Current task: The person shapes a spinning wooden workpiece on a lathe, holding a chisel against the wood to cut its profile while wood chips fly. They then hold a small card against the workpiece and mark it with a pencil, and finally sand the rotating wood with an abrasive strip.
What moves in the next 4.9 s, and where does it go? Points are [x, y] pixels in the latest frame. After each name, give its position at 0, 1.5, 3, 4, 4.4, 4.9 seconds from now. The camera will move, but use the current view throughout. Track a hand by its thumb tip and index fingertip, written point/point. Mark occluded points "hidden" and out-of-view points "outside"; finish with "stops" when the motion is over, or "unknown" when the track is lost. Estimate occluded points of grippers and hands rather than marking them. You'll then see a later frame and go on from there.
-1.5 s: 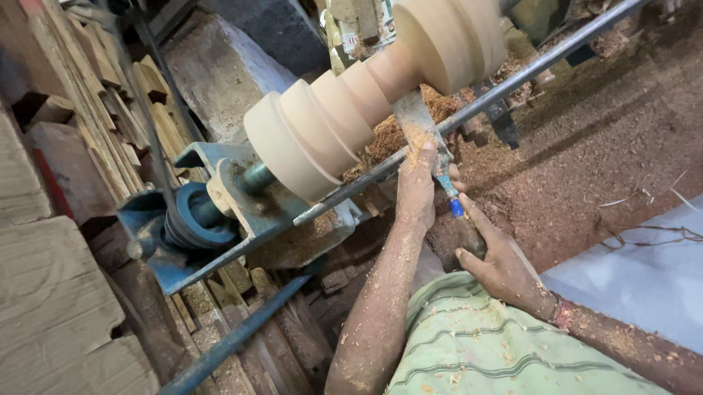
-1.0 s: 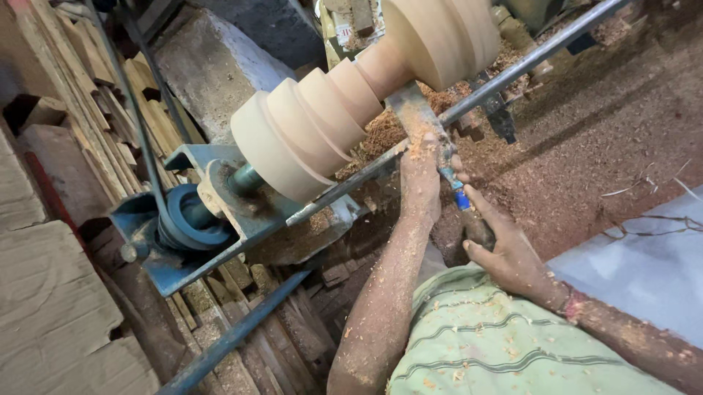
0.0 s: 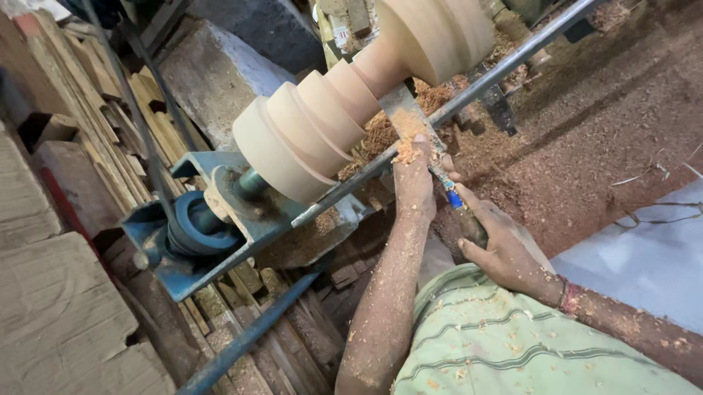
wide flat chisel with blue collar and wooden handle: [436, 169] [439, 170] [452, 166] [446, 163] [443, 167] [437, 171]
left hand: [421, 134]/[436, 145] [419, 142]/[440, 149] [436, 140]/[450, 148] [431, 134]/[444, 142] [428, 136]/[442, 141] [422, 142]/[436, 144]
right hand: [464, 245]/[462, 184] [463, 244]/[464, 187] [479, 239]/[482, 181] [473, 236]/[472, 176] [466, 240]/[468, 181] [457, 245]/[461, 185]

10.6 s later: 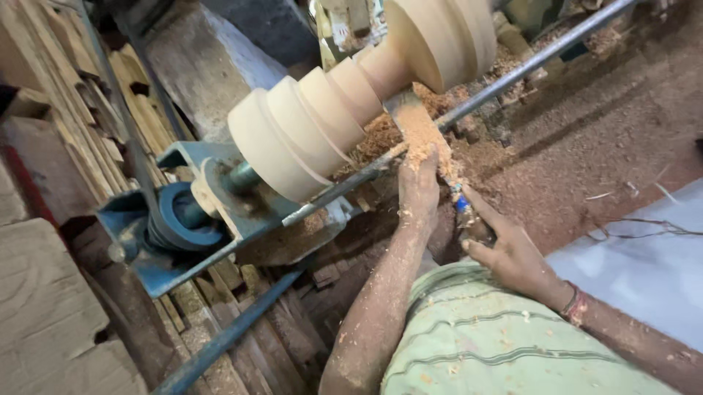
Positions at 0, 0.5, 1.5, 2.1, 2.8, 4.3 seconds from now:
wide flat chisel with blue collar and wooden handle: [445, 174] [446, 171] [437, 177] [463, 185] [470, 189] [446, 170]
left hand: [433, 147]/[441, 145] [434, 146]/[446, 150] [430, 156]/[437, 154] [449, 179]/[459, 183] [451, 169]/[461, 168] [430, 139]/[446, 144]
right hand: [469, 245]/[469, 188] [468, 242]/[470, 185] [455, 252]/[461, 193] [489, 260]/[494, 207] [497, 255]/[499, 201] [470, 242]/[470, 184]

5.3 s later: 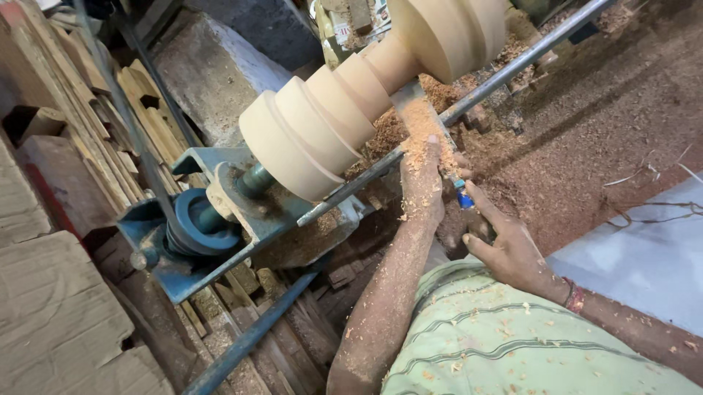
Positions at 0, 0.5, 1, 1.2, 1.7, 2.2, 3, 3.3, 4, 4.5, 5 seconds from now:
wide flat chisel with blue collar and wooden handle: [449, 169] [443, 168] [542, 214] [555, 224] [552, 221] [546, 195] [465, 159] [462, 159] [454, 165] [450, 168] [470, 179]
left hand: [433, 138]/[446, 145] [424, 140]/[435, 143] [501, 185]/[511, 189] [509, 207]/[510, 202] [420, 64]/[407, 46] [386, 52]/[370, 40] [444, 133]/[459, 138] [442, 135]/[458, 138] [437, 137]/[453, 142] [435, 139]/[447, 145] [450, 149]/[471, 160]
right hand: [468, 241]/[471, 185] [461, 241]/[465, 179] [573, 267]/[574, 219] [582, 273]/[592, 235] [586, 269]/[595, 233] [579, 255]/[580, 203] [499, 228]/[494, 171] [495, 231]/[490, 175] [480, 235]/[482, 182] [472, 239]/[476, 186] [490, 244]/[492, 191]

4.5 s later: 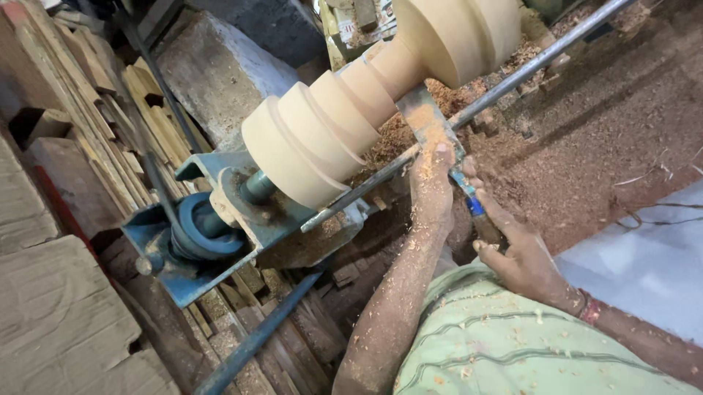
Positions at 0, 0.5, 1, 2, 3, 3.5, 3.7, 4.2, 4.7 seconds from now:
wide flat chisel with blue collar and wooden handle: [456, 174] [476, 187] [467, 168] [459, 172] [452, 177] [509, 208] [492, 202] [465, 174] [461, 174]
left hand: [441, 146]/[454, 151] [457, 157]/[477, 166] [450, 140]/[466, 148] [444, 146]/[457, 153] [439, 150]/[452, 155] [471, 185]/[497, 167] [471, 166]/[480, 166] [439, 142]/[452, 150] [434, 143]/[448, 152]
right hand: [478, 247]/[482, 194] [496, 252]/[499, 198] [497, 242]/[495, 185] [482, 246]/[483, 191] [473, 250]/[475, 194] [550, 277]/[513, 227] [526, 262]/[498, 221] [490, 241]/[491, 184] [490, 243]/[482, 180]

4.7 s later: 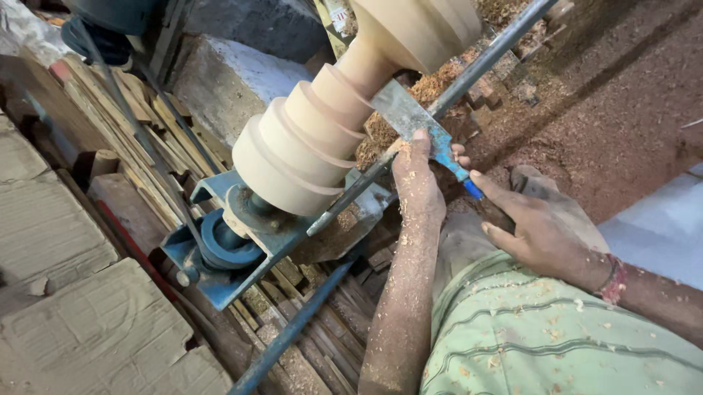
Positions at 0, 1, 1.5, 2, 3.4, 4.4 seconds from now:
wide flat chisel with blue collar and wooden handle: [449, 162] [447, 157] [468, 162] [462, 150] [451, 160] [457, 154]
left hand: [419, 133]/[436, 140] [425, 131]/[448, 136] [440, 136]/[455, 135] [433, 121]/[456, 126] [425, 128]/[448, 135] [432, 132]/[446, 133]
right hand: [486, 231]/[471, 166] [485, 229]/[479, 170] [520, 230]/[508, 178] [505, 224]/[495, 159] [486, 233]/[483, 175] [499, 230]/[492, 170]

